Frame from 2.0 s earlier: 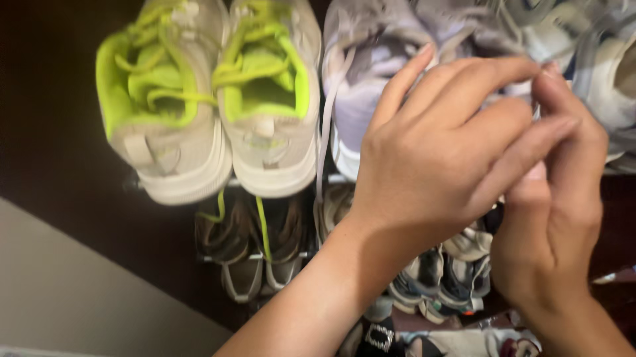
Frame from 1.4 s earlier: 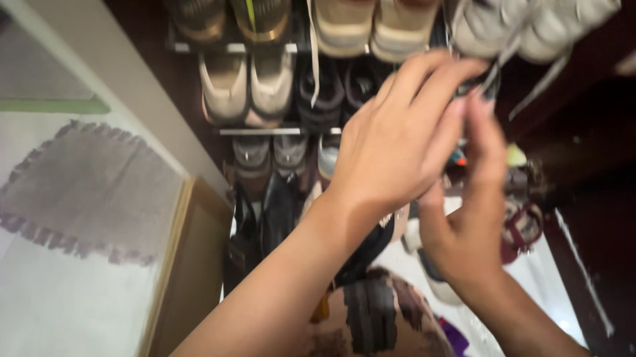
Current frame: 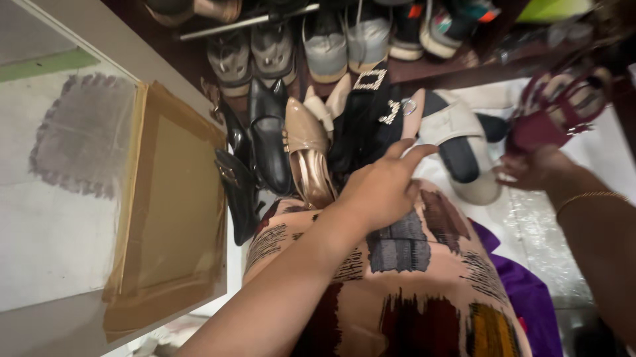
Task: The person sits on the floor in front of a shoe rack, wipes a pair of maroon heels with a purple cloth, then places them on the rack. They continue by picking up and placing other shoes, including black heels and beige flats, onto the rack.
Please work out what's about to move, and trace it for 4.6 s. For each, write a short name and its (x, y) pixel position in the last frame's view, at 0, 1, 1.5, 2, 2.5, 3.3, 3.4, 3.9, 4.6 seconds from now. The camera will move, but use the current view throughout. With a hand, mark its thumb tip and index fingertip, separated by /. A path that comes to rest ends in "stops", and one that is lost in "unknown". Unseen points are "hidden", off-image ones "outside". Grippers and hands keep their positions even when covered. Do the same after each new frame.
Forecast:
maroon slingback heel: (552, 111) (540, 142) (435, 180) (432, 194) (404, 158) (266, 153) (268, 150) (304, 140) (393, 179)
purple cloth with red band: (522, 293) (522, 293) (522, 293) (522, 293) (522, 293) (534, 281) (537, 279) (528, 290) (517, 293)
left hand: (413, 187)/(432, 147) (458, 196)/(487, 155) (428, 156)/(428, 166) (368, 137)/(412, 149) (312, 108)/(369, 107) (231, 110)/(264, 101) (237, 107)/(262, 99) (298, 115)/(301, 116) (475, 155)/(466, 203)
right hand: (528, 143)/(502, 151) (591, 186)/(563, 192) (566, 137)/(523, 174) (592, 252)/(562, 255) (514, 306)/(525, 311) (509, 255)/(499, 259) (517, 259)/(505, 263) (562, 238)/(540, 239) (552, 97)/(560, 93)

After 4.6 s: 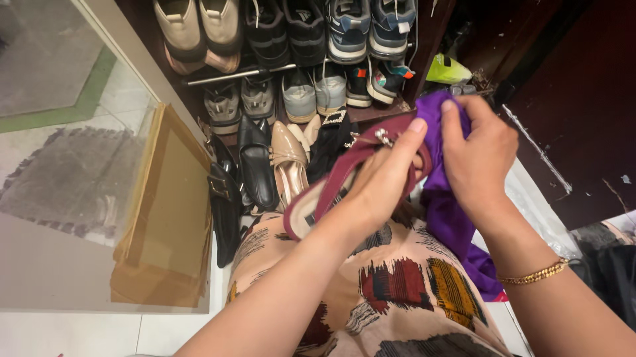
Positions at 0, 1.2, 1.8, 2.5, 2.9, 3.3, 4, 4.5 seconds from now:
maroon slingback heel: (360, 159) (349, 145) (347, 128) (350, 114) (360, 111) (371, 140) (386, 126) (415, 122)
purple cloth with red band: (449, 198) (440, 190) (443, 193) (466, 170) (457, 197) (457, 188) (468, 179) (466, 181)
left hand: (409, 129)/(414, 176) (429, 148)/(418, 158) (409, 150)/(406, 154) (388, 167)/(395, 157) (404, 158)/(405, 155) (426, 155)/(428, 157) (407, 137)/(406, 141) (388, 84)/(409, 84)
right hand: (448, 99)/(453, 99) (434, 117)/(436, 99) (452, 114)/(454, 99) (474, 73)/(470, 86) (468, 114)/(465, 116) (484, 96)/(484, 101) (470, 86)/(471, 83) (487, 75)/(481, 95)

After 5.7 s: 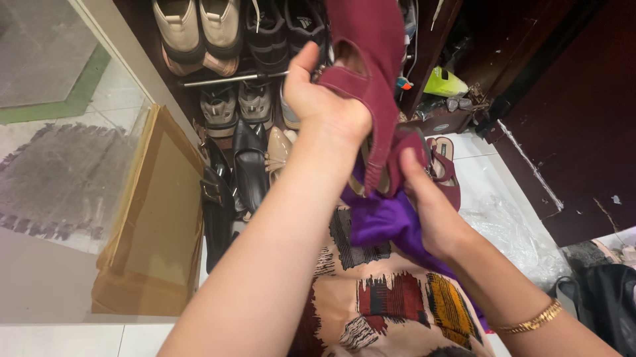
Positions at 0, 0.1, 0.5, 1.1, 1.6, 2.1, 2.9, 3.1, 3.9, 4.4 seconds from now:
maroon slingback heel: (376, 84) (375, 84) (402, 86) (325, 92) (310, 77) (333, 104) (404, 137) (397, 152) (406, 169) (394, 175)
purple cloth with red band: (393, 220) (392, 219) (415, 206) (442, 199) (421, 199) (414, 224) (451, 195) (423, 201) (460, 230) (447, 230)
left hand: (310, 43)/(336, 34) (323, 46)/(351, 41) (372, 117)/(357, 108) (359, 120)/(317, 104) (338, 90)/(289, 85) (315, 97)/(349, 103) (395, 186)/(367, 142) (406, 192)/(378, 151) (382, 207)/(400, 153) (367, 192)/(401, 160)
right hand: (419, 157)/(378, 161) (415, 151)/(374, 158) (444, 133)/(398, 140) (433, 133)/(429, 123) (433, 150)/(430, 138) (421, 170)/(416, 159) (473, 112)/(459, 114) (415, 140)/(416, 118) (450, 131)/(451, 123) (419, 143)/(422, 137)

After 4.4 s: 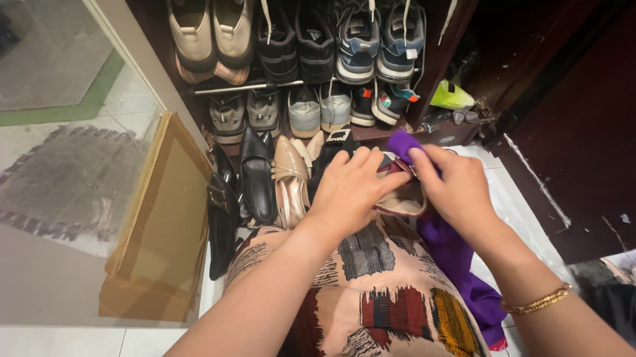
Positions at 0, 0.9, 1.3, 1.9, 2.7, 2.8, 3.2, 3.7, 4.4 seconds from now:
maroon slingback heel: (399, 186) (393, 178) (392, 180) (383, 180) (405, 175) (411, 165) (395, 170) (349, 126) (381, 128)
purple cloth with red band: (452, 243) (468, 232) (461, 236) (458, 239) (452, 247) (457, 249) (454, 243) (468, 211) (393, 228)
left hand: (372, 203)/(407, 172) (356, 211)/(379, 171) (357, 212)/(380, 171) (344, 208)/(368, 170) (380, 186)/(391, 123) (378, 149)/(338, 84) (352, 123)/(377, 153) (333, 106)/(336, 113) (363, 115)/(366, 113)
right hand: (425, 156)/(428, 150) (478, 148)/(482, 147) (466, 164)/(472, 161) (457, 176)/(462, 174) (421, 172)/(427, 158) (436, 162)/(445, 153) (436, 160)/(430, 138) (468, 133)/(470, 125) (391, 143)/(390, 126)

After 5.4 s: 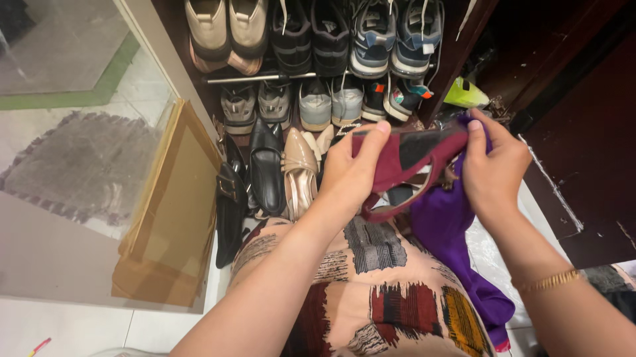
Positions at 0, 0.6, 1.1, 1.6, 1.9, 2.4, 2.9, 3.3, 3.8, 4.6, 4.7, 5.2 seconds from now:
maroon slingback heel: (409, 159) (420, 147) (427, 134) (395, 131) (388, 137) (410, 202) (404, 169) (353, 141) (395, 169) (390, 154) stops
maroon slingback heel: (457, 180) (457, 180) (457, 180) (457, 180) (457, 180) (457, 180) (457, 180) (457, 180) (457, 180) (462, 187) (463, 188) (510, 170)
purple cloth with red band: (449, 228) (473, 216) (408, 230) (437, 243) (473, 291) stops
left hand: (380, 125)/(389, 132) (330, 134)/(372, 146) (338, 144)/(383, 149) (323, 148)/(356, 148) (317, 159)/(349, 157) (362, 211)/(385, 221) (359, 223)/(368, 216) (320, 197)/(330, 189) (345, 207)/(355, 202) (371, 206)/(380, 206) (366, 207)/(377, 207) (364, 209)/(375, 205)
right hand: (464, 121)/(464, 107) (538, 114)/(520, 110) (433, 168)/(417, 163) (430, 202)/(426, 199) (458, 222)/(466, 210) (414, 216)/(397, 218) (415, 197)/(408, 194) (370, 176)/(367, 169) (389, 203)/(387, 207) (455, 208)/(462, 209) (460, 209)/(467, 209) (502, 194)/(507, 194)

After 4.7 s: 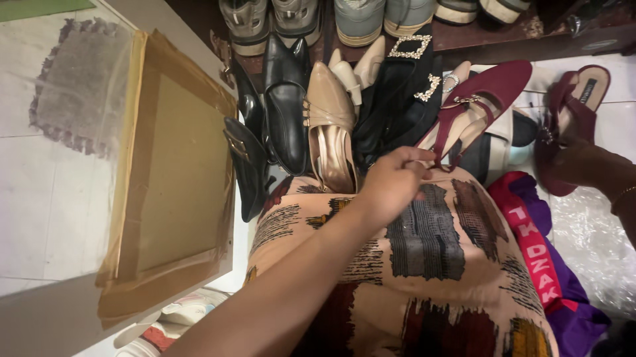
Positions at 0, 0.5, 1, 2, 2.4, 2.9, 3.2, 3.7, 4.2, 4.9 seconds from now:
maroon slingback heel: (473, 111) (477, 129) (506, 172) stops
maroon slingback heel: (570, 127) outside outside outside outside outside outside outside outside (566, 160)
left hand: (418, 162)/(433, 159) (415, 169)/(431, 160) (541, 196)/(520, 132) unknown
right hand: (552, 149)/(563, 148) (635, 136)/outside outside outside outside outside outside outside outside (605, 178)/outside

